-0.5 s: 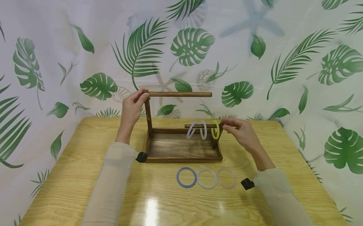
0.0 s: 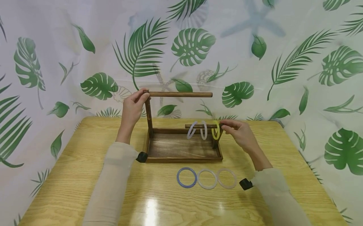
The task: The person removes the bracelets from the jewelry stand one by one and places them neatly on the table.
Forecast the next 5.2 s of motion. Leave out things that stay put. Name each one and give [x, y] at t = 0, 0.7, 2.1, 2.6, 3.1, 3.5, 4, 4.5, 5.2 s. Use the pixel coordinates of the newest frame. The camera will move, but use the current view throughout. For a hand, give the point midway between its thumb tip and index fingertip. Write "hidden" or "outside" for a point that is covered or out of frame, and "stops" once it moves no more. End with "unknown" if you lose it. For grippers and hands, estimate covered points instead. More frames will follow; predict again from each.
left hand: [157, 93] [156, 93] [163, 105] [168, 117] [174, 127] [177, 130] [182, 131] [188, 133] [195, 133]

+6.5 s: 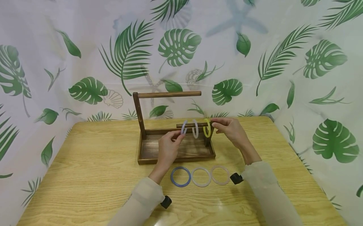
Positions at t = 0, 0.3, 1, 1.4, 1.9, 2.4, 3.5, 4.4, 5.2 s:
pale lavender bangle: [184, 129] [184, 129] [183, 130] [182, 131] [180, 131] [178, 132] [170, 138] [165, 144] [163, 154]
left hand: [189, 131] [188, 131] [186, 131] [184, 131] [182, 131] [180, 131] [171, 136] [166, 141] [165, 151]

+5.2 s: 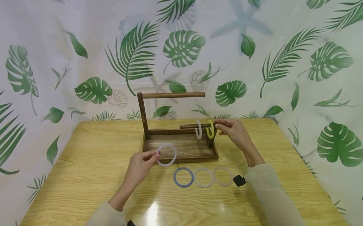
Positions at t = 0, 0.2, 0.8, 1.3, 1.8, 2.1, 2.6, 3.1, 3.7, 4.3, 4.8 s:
pale lavender bangle: [166, 154] [165, 156] [162, 169] [161, 175] [160, 177] [160, 177] [161, 178] [162, 179] [163, 178] stops
left hand: [168, 151] [167, 153] [163, 163] [163, 170] [163, 172] [163, 172] [164, 172] [163, 170] stops

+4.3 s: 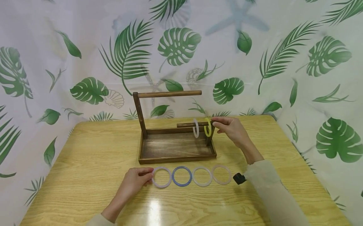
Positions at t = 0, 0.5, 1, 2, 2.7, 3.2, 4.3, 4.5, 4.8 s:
left hand: [161, 168] [161, 167] [162, 164] [170, 153] [186, 144] [192, 139] [199, 131] [202, 131] [203, 131]

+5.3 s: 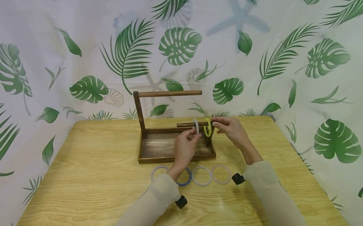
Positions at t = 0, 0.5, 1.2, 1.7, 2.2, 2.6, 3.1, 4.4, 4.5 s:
translucent pinkish-white bangle: [197, 127] [196, 127] [197, 129] [191, 130] [188, 130] [185, 130] [182, 130] [162, 134] [161, 135]
left hand: [204, 130] [202, 130] [197, 129] [192, 129] [189, 130] [186, 130] [183, 130] [164, 133] [163, 134]

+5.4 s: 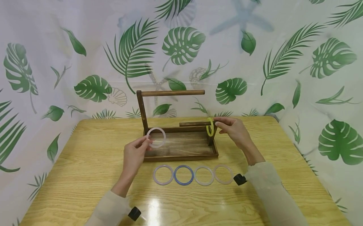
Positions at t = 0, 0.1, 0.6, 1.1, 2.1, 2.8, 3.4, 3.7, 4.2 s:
translucent pinkish-white bangle: [157, 137] [155, 138] [148, 142] [143, 145] [134, 152] [135, 161] [138, 170] [138, 172] [140, 174]
left hand: [159, 136] [158, 136] [151, 140] [146, 143] [138, 150] [138, 156] [141, 164] [142, 166] [143, 168]

